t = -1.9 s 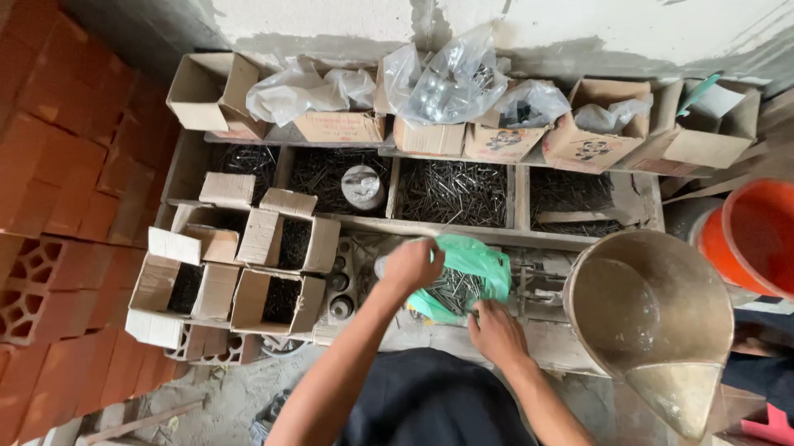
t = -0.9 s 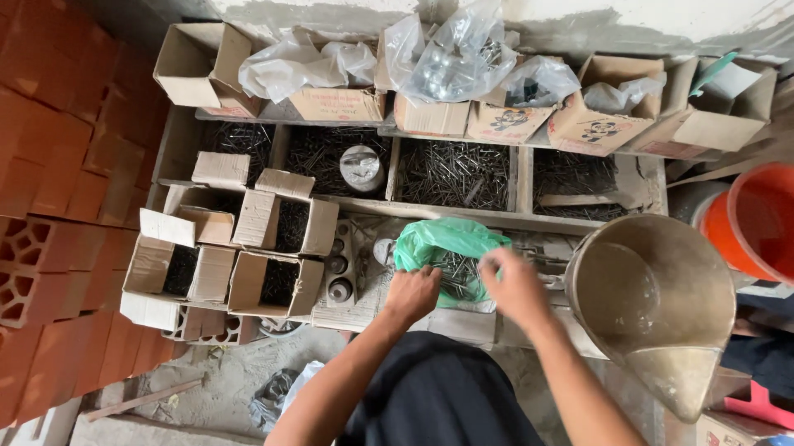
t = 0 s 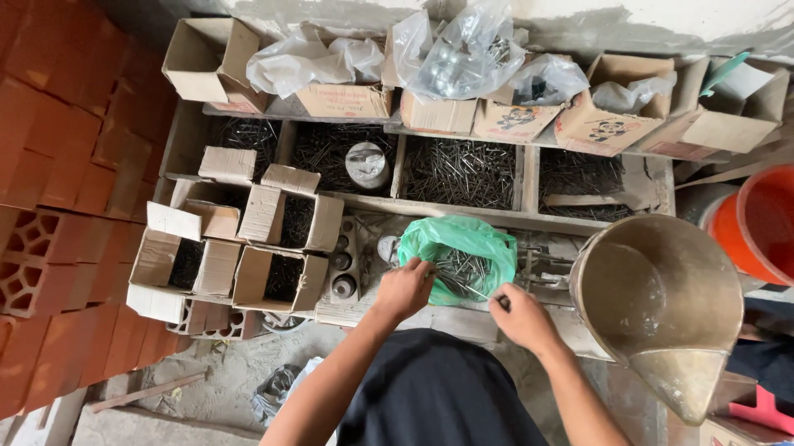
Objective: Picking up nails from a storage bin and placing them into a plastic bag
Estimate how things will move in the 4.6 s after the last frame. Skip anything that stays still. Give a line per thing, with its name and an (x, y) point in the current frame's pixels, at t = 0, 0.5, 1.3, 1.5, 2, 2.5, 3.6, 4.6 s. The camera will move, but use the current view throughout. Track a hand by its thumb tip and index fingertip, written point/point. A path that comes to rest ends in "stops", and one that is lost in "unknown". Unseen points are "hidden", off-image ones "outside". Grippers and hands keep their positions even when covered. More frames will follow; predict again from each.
left hand: (433, 279)/(429, 273) (439, 261)/(438, 257) (438, 274)/(436, 266) (440, 264)/(433, 258) (434, 280)/(434, 270) (436, 265)/(440, 260) (462, 261)/(447, 262) (451, 266)/(445, 262)
right hand: (488, 309)/(491, 308) (470, 306)/(478, 296) (495, 254)/(502, 245) (463, 297)/(471, 287) (499, 278)/(503, 276) (483, 284)/(491, 280) (485, 299)/(493, 299) (488, 284)/(500, 288)

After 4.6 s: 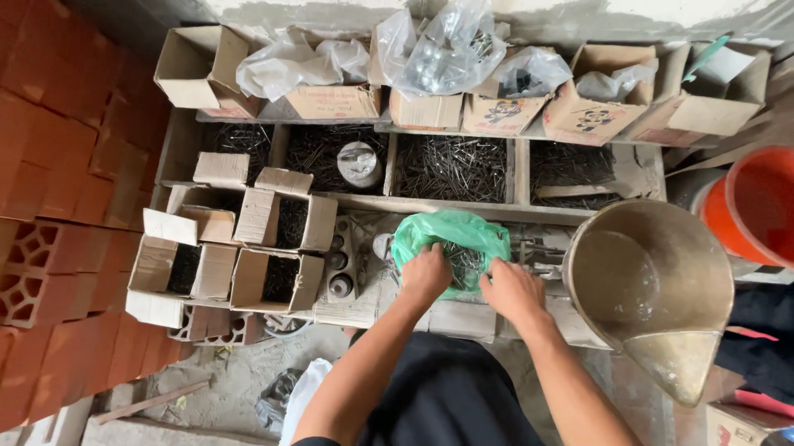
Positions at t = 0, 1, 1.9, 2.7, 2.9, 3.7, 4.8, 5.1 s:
left hand: (444, 262)/(439, 259) (448, 270)/(437, 273) (453, 268)/(443, 267) (448, 250)/(433, 258) (448, 244)/(437, 251) (435, 274)/(438, 272) (433, 275)/(427, 265) (430, 278)/(411, 255)
right hand: (481, 278)/(493, 281) (455, 273)/(469, 269) (486, 240)/(488, 243) (488, 257)/(489, 254) (472, 263)/(472, 262) (474, 263)/(475, 261) (461, 273)/(475, 280) (463, 275)/(475, 269)

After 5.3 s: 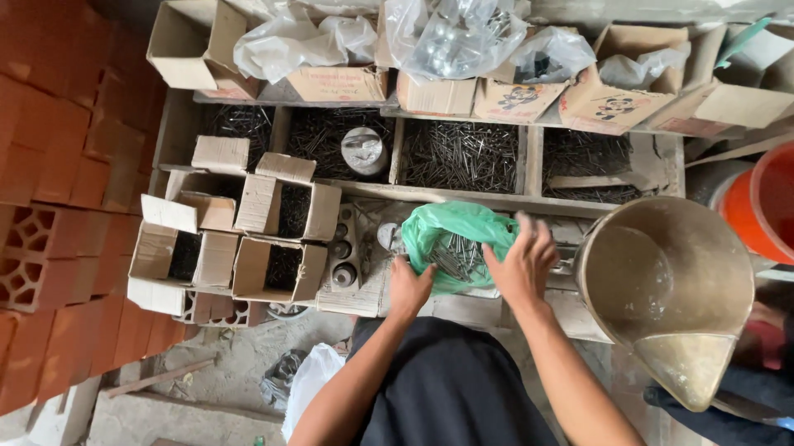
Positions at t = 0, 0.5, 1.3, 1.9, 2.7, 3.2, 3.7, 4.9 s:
left hand: (434, 267)/(409, 260) (435, 259)/(426, 259) (438, 257)/(446, 240) (437, 237)/(429, 226) (438, 248)/(442, 236) (442, 252)/(435, 245) (449, 191)/(445, 174) (432, 235)/(425, 237)
right hand: (489, 246)/(519, 216) (505, 230)/(511, 225) (478, 254)/(467, 243) (487, 219)/(490, 215) (480, 267)/(482, 261) (477, 232)/(481, 217) (473, 277)/(472, 269) (460, 249)/(467, 245)

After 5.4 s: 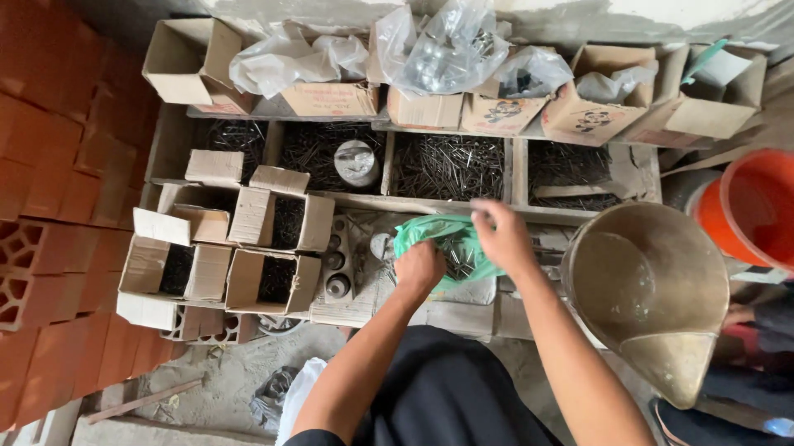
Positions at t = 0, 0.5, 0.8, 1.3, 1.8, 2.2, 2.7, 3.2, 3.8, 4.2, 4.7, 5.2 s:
left hand: (440, 255)/(434, 259) (435, 171)/(417, 158) (436, 260)/(443, 246) (445, 201)/(444, 178) (430, 253)/(429, 247) (444, 201)/(434, 198) (441, 265)/(436, 258) (461, 208)/(458, 204) (453, 207)/(447, 198) (432, 274)/(436, 263) (454, 228)/(457, 216) (437, 272)/(437, 267)
right hand: (471, 215)/(466, 206) (464, 278)/(466, 269) (468, 225)/(473, 219) (453, 274)/(466, 272) (474, 235)/(481, 229) (461, 277)/(473, 281) (483, 217)/(486, 214) (464, 263)/(472, 264) (459, 280)/(469, 280) (474, 223)/(482, 225) (463, 281)/(470, 278) (471, 230)/(477, 226)

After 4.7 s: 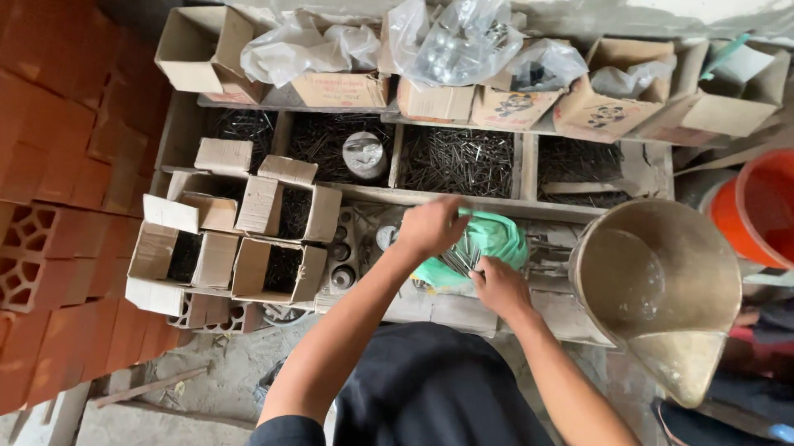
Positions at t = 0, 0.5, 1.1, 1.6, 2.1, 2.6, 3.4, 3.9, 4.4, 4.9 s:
left hand: (467, 220)/(469, 208) (446, 264)/(447, 259) (443, 268)/(444, 258) (460, 218)/(453, 211) (449, 263)/(449, 257) (460, 224)/(460, 221) (444, 197)/(443, 190) (454, 240)/(452, 235) (456, 237)/(455, 230) (467, 213)/(459, 212)
right hand: (473, 274)/(480, 272) (484, 221)/(490, 218) (483, 272)/(489, 275) (478, 269)/(483, 262) (497, 208)/(503, 201) (479, 272)/(482, 267) (469, 281)/(477, 273) (477, 281)/(486, 276) (486, 224)/(487, 220) (477, 279)/(487, 291)

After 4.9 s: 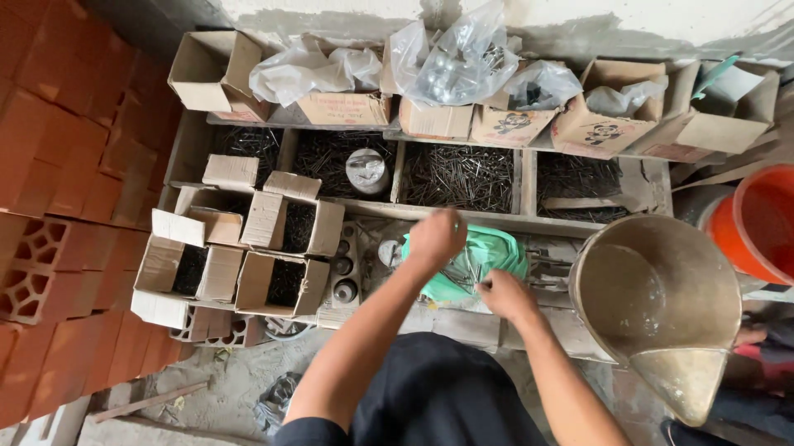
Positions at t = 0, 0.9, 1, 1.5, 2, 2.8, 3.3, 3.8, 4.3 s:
left hand: (467, 227)/(459, 227) (461, 217)/(461, 211) (452, 254)/(450, 250) (459, 224)/(449, 219) (453, 263)/(454, 263) (448, 274)/(450, 268) (451, 273)/(446, 264) (454, 253)/(447, 249) (454, 275)/(457, 265)
right hand: (478, 293)/(488, 305) (472, 268)/(481, 272) (482, 245)/(488, 246) (475, 279)/(492, 284) (477, 280)/(490, 289) (485, 277)/(487, 268) (474, 284)/(484, 286) (482, 258)/(484, 256) (474, 286)/(481, 286)

